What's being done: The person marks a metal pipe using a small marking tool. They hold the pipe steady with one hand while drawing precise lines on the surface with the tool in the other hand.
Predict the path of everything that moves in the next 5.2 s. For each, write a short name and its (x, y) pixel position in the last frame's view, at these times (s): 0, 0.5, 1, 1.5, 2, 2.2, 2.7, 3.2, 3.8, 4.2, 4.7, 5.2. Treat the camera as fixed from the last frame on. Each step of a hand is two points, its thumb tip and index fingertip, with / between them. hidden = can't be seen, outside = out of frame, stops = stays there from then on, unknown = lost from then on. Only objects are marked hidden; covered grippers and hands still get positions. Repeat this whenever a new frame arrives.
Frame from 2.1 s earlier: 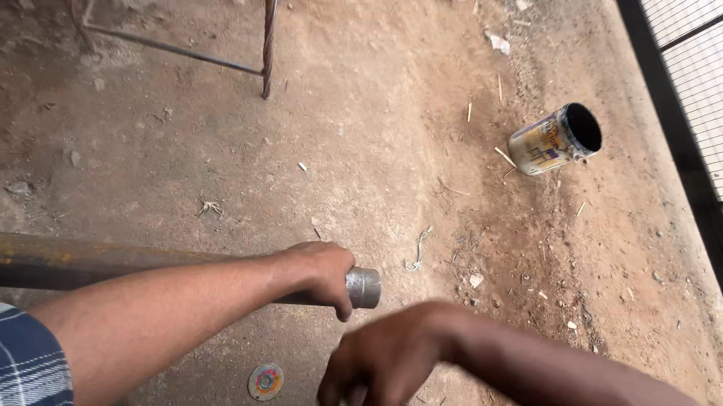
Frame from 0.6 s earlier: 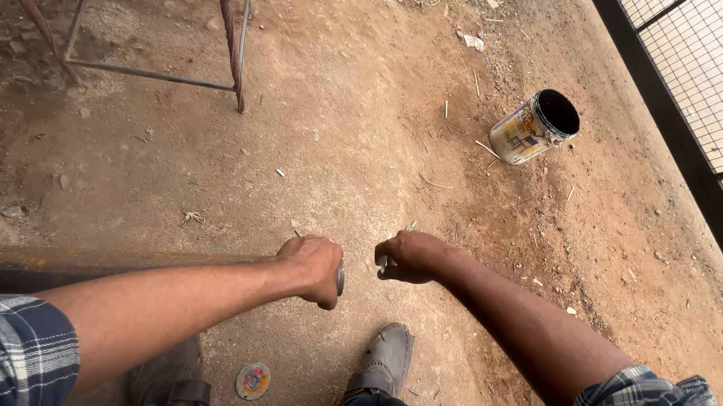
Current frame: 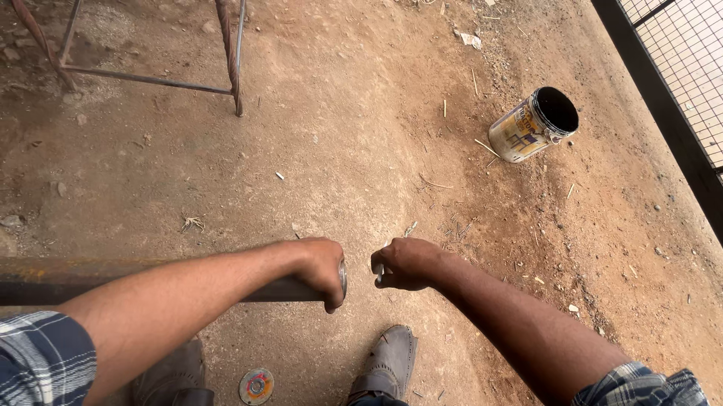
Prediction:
long rusty metal pipe: (124, 271) (125, 270) (248, 291) (260, 290) (249, 289) (245, 289) (244, 282) (245, 280) (236, 276) (217, 284) stops
thin white marking tool: (380, 272) (371, 272) (382, 275) (379, 273) (395, 262) (424, 195) (394, 231) (370, 220) (372, 214) (364, 211) (355, 226) (357, 226)
left hand: (326, 311)/(320, 290) (328, 303)/(324, 292) (335, 310)/(331, 297) (356, 286)/(352, 291) (347, 293)/(340, 292) (335, 304)/(328, 298) (330, 295)/(322, 289) (325, 294)/(318, 286) (317, 295)/(311, 285) (303, 302)/(302, 278) stops
right hand: (377, 286)/(379, 272) (370, 285)/(370, 271) (378, 289)/(379, 274) (378, 286)/(378, 274) (387, 267)/(388, 260) (411, 200)/(403, 200) (403, 214)/(377, 202) (389, 205)/(362, 195) (393, 208)/(377, 194) (395, 210)/(371, 195) (386, 224)/(362, 212) (376, 218)/(358, 212)

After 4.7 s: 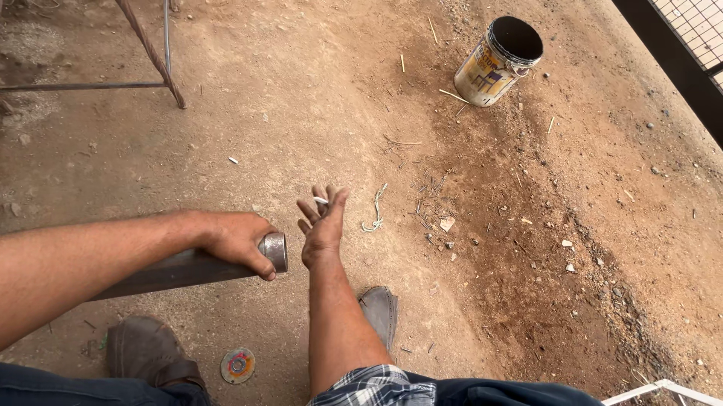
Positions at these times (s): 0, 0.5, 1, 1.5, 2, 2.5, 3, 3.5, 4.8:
long rusty metal pipe: (181, 272) (184, 274) (186, 277) (189, 276) (188, 277) (189, 277) (202, 281) (174, 323) (35, 297)
thin white marking tool: (322, 201) (325, 201) (320, 210) (304, 214) (310, 209) (308, 204) (334, 83) (282, 232) (286, 231)
left hand: (269, 280)/(271, 261) (271, 278)/(272, 262) (270, 280)/(274, 262) (271, 281)/(276, 262) (272, 279)/(278, 260) (272, 282)/(274, 266) (279, 289)/(284, 268) (241, 323)/(246, 283) (199, 320)/(202, 281)
right hand: (347, 191)/(330, 187) (338, 188)/(326, 188) (328, 194)/(327, 198) (309, 200)/(310, 201) (320, 197)/(314, 192) (313, 192)/(320, 189) (318, 94)/(314, 97) (278, 241)/(276, 241) (281, 245)/(287, 244)

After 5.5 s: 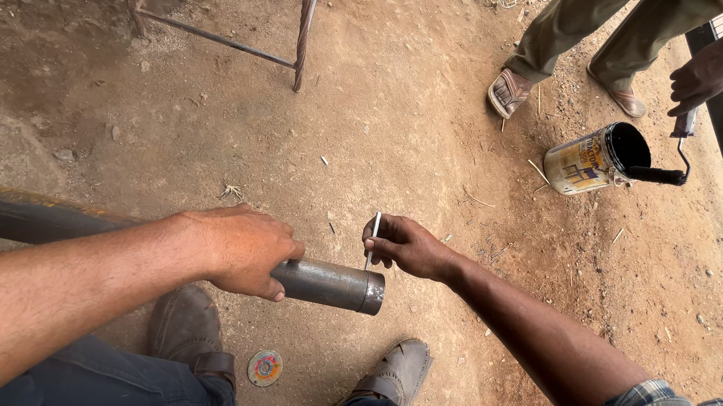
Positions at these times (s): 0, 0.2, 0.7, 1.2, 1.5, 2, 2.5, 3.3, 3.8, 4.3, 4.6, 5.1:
long rusty metal pipe: (136, 226) (137, 225) (119, 223) (157, 245) (150, 241) (147, 226) (128, 219) (156, 240) (145, 229) (123, 221) (133, 220) (180, 251)
thin white marking tool: (373, 236) (371, 237) (374, 240) (371, 247) (376, 247) (375, 247) (375, 253) (375, 245) (373, 250) stops
left hand: (280, 303)/(284, 266) (279, 303)/(286, 265) (275, 299)/(286, 260) (270, 310)/(294, 237) (252, 269)/(282, 246) (251, 291)/(281, 262) (247, 300)/(279, 268) (262, 282)/(285, 256) (261, 297)/(285, 267) (255, 306)/(282, 272) (259, 308)/(288, 268) (268, 299)/(294, 266)
right hand: (366, 241)/(365, 245) (367, 243)/(365, 247) (365, 252)/(366, 252) (362, 259)/(367, 256) (365, 261)/(368, 259) (363, 263)/(368, 259) (364, 268)/(369, 264) (364, 261)/(369, 260) (362, 265)/(368, 263) stops

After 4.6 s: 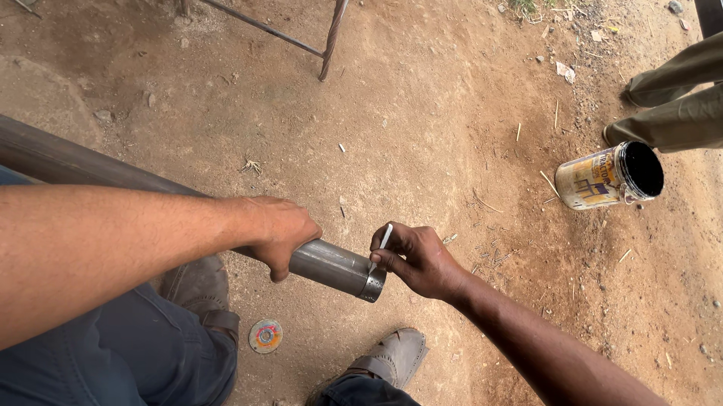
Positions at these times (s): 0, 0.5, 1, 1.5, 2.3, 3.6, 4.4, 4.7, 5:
long rusty metal pipe: (164, 187) (204, 220) (186, 204) (173, 198) (195, 216) (189, 218) (181, 212) (167, 203) (176, 209)
thin white marking tool: (383, 244) (385, 241) (379, 251) (381, 242) (382, 238) (382, 244) (387, 266) (387, 272) (386, 264)
left hand: (272, 282)/(301, 248) (280, 274)/(307, 246) (277, 281)/(298, 254) (272, 288)/(297, 261) (280, 280)/(305, 242) (282, 283)/(308, 251) (282, 285)/(303, 265) (285, 295)/(305, 270) (284, 292)/(307, 266)
right hand: (372, 257)/(377, 253) (371, 252)/(376, 251) (371, 268)/(374, 260) (371, 257)/(376, 253) (371, 253)/(376, 250) (372, 258)/(375, 253) (373, 281)/(378, 272) (373, 290)/(377, 279) (375, 279)/(378, 268)

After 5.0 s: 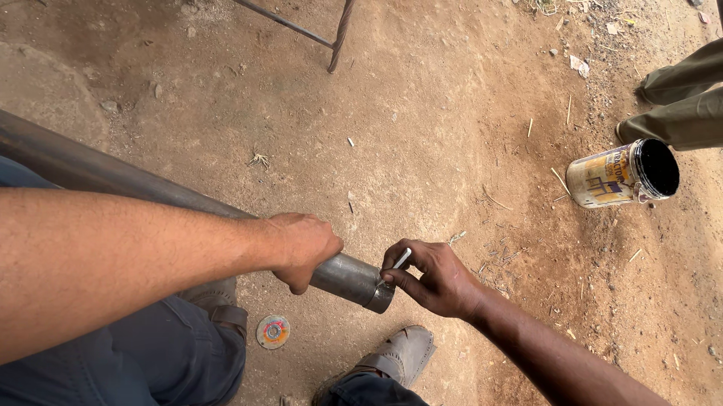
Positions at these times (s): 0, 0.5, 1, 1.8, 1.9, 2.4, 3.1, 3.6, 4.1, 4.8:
long rusty metal pipe: (186, 200) (192, 209) (151, 184) (195, 211) (196, 211) (152, 187) (188, 208) (121, 178) (194, 223) (261, 275)
thin white marking tool: (398, 263) (403, 258) (398, 272) (397, 255) (392, 259) (394, 278) (391, 264) (383, 288) (390, 256) (383, 290)
left hand: (292, 288)/(315, 261) (294, 276)/(320, 258) (287, 297)/(316, 269) (289, 275)/(315, 256) (288, 279)/(314, 259) (285, 304)/(316, 274) (286, 294)/(306, 271) (282, 309)/(304, 281) (295, 293)/(312, 267) (296, 316)/(313, 286)
right hand: (385, 278)/(389, 267) (387, 268)/(390, 260) (381, 286)/(386, 276) (382, 270)/(387, 260) (381, 274)/(386, 264) (377, 293)/(383, 284) (378, 280)/(383, 270) (368, 305)/(371, 294) (377, 270)/(381, 263) (373, 309)/(376, 297)

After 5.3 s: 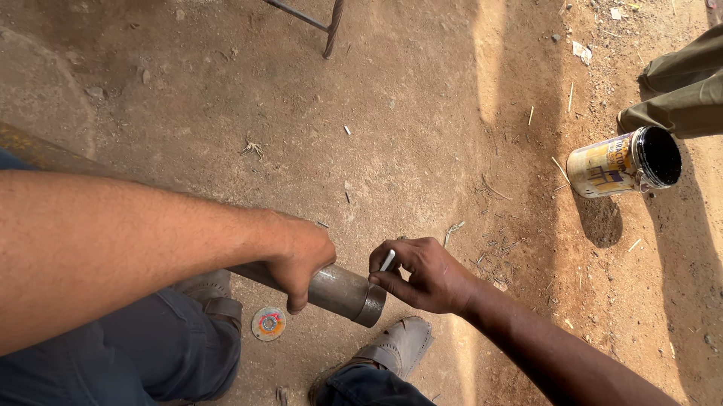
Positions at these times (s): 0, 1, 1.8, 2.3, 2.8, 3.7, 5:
long rusty metal pipe: (254, 271) (253, 271) (203, 217) (193, 220) (200, 203) (215, 224) (222, 225)
thin white marking tool: (385, 264) (373, 287) (419, 229) (423, 231) (420, 231) (421, 233) (428, 226)
left hand: (288, 312)/(306, 277) (286, 316)/(301, 277) (346, 319)/(355, 275) (339, 308)/(347, 283) (349, 294)/(356, 269) (340, 313)/(344, 285) (323, 299)/(325, 274)
right hand: (374, 277)/(377, 267) (360, 300)/(363, 296) (415, 237)/(425, 240) (417, 238)/(427, 239) (414, 240)/(424, 239) (416, 239)/(426, 240) (421, 234)/(433, 236)

